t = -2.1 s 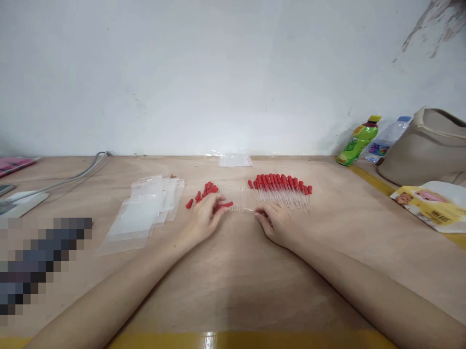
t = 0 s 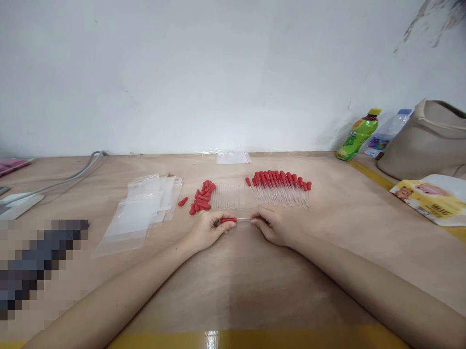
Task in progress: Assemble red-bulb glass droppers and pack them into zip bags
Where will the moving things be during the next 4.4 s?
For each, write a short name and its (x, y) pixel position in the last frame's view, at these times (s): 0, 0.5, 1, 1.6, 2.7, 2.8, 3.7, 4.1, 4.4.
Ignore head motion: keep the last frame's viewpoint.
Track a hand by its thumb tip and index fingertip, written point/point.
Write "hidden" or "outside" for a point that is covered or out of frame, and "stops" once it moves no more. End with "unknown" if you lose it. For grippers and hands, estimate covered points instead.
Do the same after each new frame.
clear glass dropper tube: (245, 219) (243, 220) (244, 220) (265, 193) hidden hidden hidden hidden hidden
red rubber bulb: (183, 202) (183, 202) (183, 202) (183, 202) (183, 200) (183, 200) (223, 209) (224, 209) (228, 217)
clear glass dropper tube: hidden hidden hidden hidden (240, 196) (240, 196) (240, 207) (239, 211) (240, 215)
left hand: (235, 224)/(236, 222) (236, 224)/(237, 223) (237, 225)/(238, 224) (236, 224)/(235, 213) (204, 192)/(201, 195) (190, 193)/(186, 194) (229, 211)/(230, 210) (228, 212)/(231, 212) (231, 219)/(233, 220)
right hand: (255, 220)/(253, 223) (249, 219)/(247, 223) (247, 220)/(247, 226) (263, 187)/(266, 197) (241, 193)/(246, 196) (243, 193)/(246, 195) (251, 214)/(245, 211) (249, 216)/(242, 214) (253, 214)/(243, 214)

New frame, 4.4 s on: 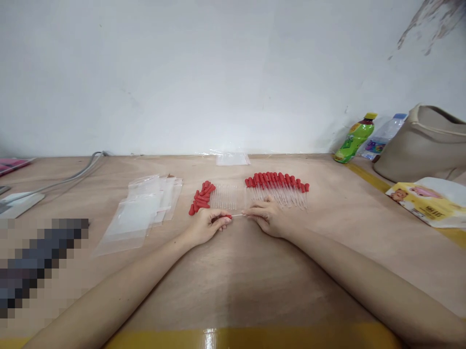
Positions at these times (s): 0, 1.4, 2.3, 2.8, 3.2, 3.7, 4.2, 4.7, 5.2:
red rubber bulb: (227, 217) (226, 217) (251, 182) hidden hidden hidden hidden hidden hidden
clear glass dropper tube: (240, 215) (240, 216) (255, 195) hidden hidden hidden hidden hidden hidden
red rubber bulb: hidden hidden hidden hidden (195, 201) (195, 198) (198, 189) (228, 221) (224, 211)
clear glass dropper tube: hidden hidden hidden (244, 199) (246, 202) (242, 208) (242, 207) (245, 206) (241, 210)
left hand: (230, 219)/(232, 221) (231, 221)/(232, 220) (232, 219)/(232, 216) (232, 219)/(233, 216) (205, 199)/(200, 199) (199, 196)/(196, 198) (199, 187)/(200, 187) (234, 229)/(234, 222) (226, 212)/(223, 213)
right hand: (251, 214)/(243, 215) (245, 213)/(245, 218) (255, 187)/(261, 195) (246, 197)/(250, 201) (251, 204)/(254, 207) (252, 211)/(253, 213) (252, 210)/(248, 206) (256, 209)/(251, 209) (253, 213)/(249, 213)

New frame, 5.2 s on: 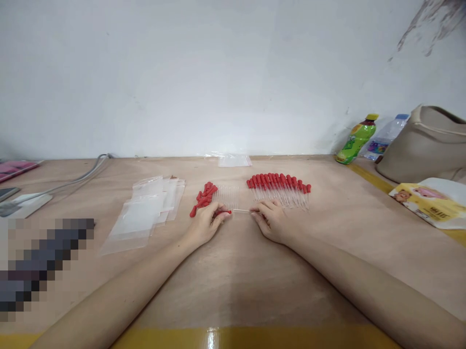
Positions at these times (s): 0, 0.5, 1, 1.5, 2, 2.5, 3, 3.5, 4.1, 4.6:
red rubber bulb: (226, 211) (226, 216) (229, 219) (228, 222) (226, 215) (226, 217) (227, 217) (226, 220) (227, 220) (230, 217)
clear glass dropper tube: (242, 210) (241, 216) (242, 218) (242, 221) (242, 215) (242, 217) (242, 217) (241, 219) (240, 220) (244, 222)
left hand: (228, 213)/(226, 214) (232, 219)/(232, 217) (233, 222)/(233, 223) (234, 224)/(235, 225) (234, 221)/(232, 217) (235, 222)/(234, 217) (234, 223)/(234, 217) (236, 225)/(236, 225) (236, 224)/(237, 225) (235, 222)/(234, 209)
right hand: (255, 214)/(251, 214) (252, 218)/(248, 219) (253, 217)/(249, 218) (252, 217)/(249, 221) (254, 216)/(249, 215) (251, 216)/(251, 221) (250, 219)/(251, 218) (248, 218)/(248, 222) (243, 218)/(251, 228) (250, 223)/(258, 232)

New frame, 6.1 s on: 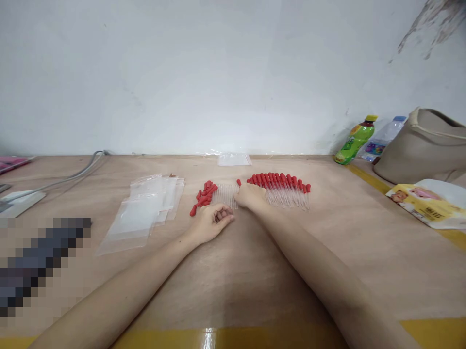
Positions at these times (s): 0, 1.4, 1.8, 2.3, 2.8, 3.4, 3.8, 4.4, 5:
red rubber bulb: hidden (230, 206) (229, 207) (230, 211) (230, 213) (229, 217) (229, 217) (248, 180) (246, 182)
clear glass dropper tube: (235, 199) (244, 209) (244, 210) (242, 215) (245, 213) (243, 217) (243, 216) (252, 195) hidden
left hand: (232, 215)/(231, 215) (233, 211)/(226, 209) (233, 211)/(229, 205) (235, 214)/(233, 213) (235, 218)/(234, 215) (237, 222)/(236, 221) (237, 222)/(237, 220) (235, 219)/(233, 220) (221, 211)/(213, 207)
right hand: (238, 193)/(240, 193) (252, 216)/(248, 214) (250, 218)/(248, 216) (250, 221)/(247, 222) (253, 214)/(249, 212) (249, 216)/(248, 220) (246, 216)/(245, 221) (253, 189)/(257, 197) (239, 191)/(244, 194)

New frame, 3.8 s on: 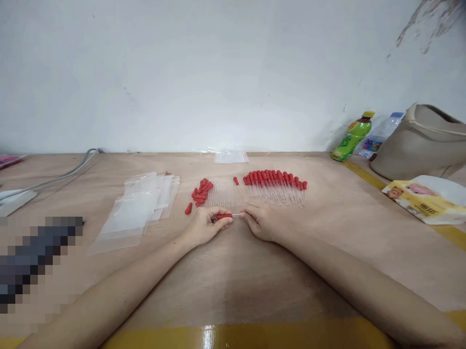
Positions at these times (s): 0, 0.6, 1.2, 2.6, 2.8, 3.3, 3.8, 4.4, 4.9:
red rubber bulb: (224, 215) (243, 178) stops
clear glass dropper tube: (238, 214) (248, 192) hidden hidden hidden hidden hidden hidden hidden
red rubber bulb: (189, 208) (189, 208) hidden (226, 212) (226, 212) (231, 223) (225, 215) stops
clear glass dropper tube: hidden hidden (232, 196) (241, 214) (240, 214) (243, 221) (241, 214) stops
left hand: (233, 220)/(233, 218) (230, 217)/(229, 218) (216, 209)/(209, 205) (233, 215)/(231, 214) (232, 216)/(233, 216) (236, 226)/(238, 229) (232, 218)/(232, 216) stops
right hand: (242, 214)/(241, 219) (249, 186)/(253, 195) (235, 189)/(241, 192) (249, 219)/(245, 216) (249, 219)/(244, 218) (251, 219)/(245, 220) (251, 214)/(248, 217) (246, 217)/(243, 221) (245, 219)/(246, 225)

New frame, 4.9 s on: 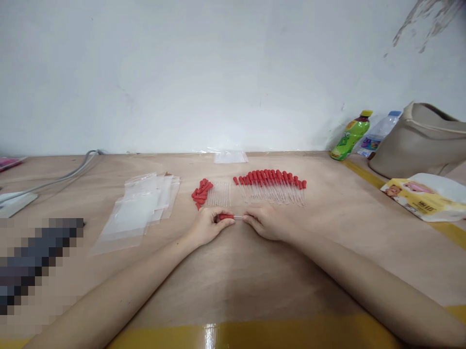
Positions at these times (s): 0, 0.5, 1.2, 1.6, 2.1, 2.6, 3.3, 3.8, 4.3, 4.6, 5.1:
red rubber bulb: (226, 216) (245, 174) hidden hidden hidden hidden hidden hidden hidden hidden hidden
clear glass dropper tube: (240, 217) (251, 189) hidden hidden hidden hidden hidden hidden hidden hidden hidden
red rubber bulb: hidden hidden (198, 207) (209, 207) (223, 208) (222, 210) (222, 215) (222, 216) (223, 217) (234, 195) (243, 178)
clear glass dropper tube: hidden hidden (229, 195) (231, 197) (240, 207) (236, 211) (237, 214) (237, 216) (237, 216) (249, 200) (248, 192)
left hand: (234, 220)/(233, 217) (234, 219)/(232, 213) (210, 206)/(202, 203) (202, 206)/(202, 203) (226, 211)/(228, 208) (227, 213)/(229, 211) (229, 219)/(229, 211) (228, 220)/(230, 217) (228, 220)/(229, 218) (229, 219)/(228, 207) (228, 220)/(228, 214)
right hand: (245, 218)/(246, 225) (251, 185)/(254, 194) (233, 191)/(237, 193) (236, 190)/(239, 190) (250, 213)/(243, 210) (245, 217)/(240, 216) (249, 215)/(244, 212) (246, 215)/(243, 218) (243, 216)/(241, 219) (254, 201)/(253, 206) (250, 185)/(253, 191)

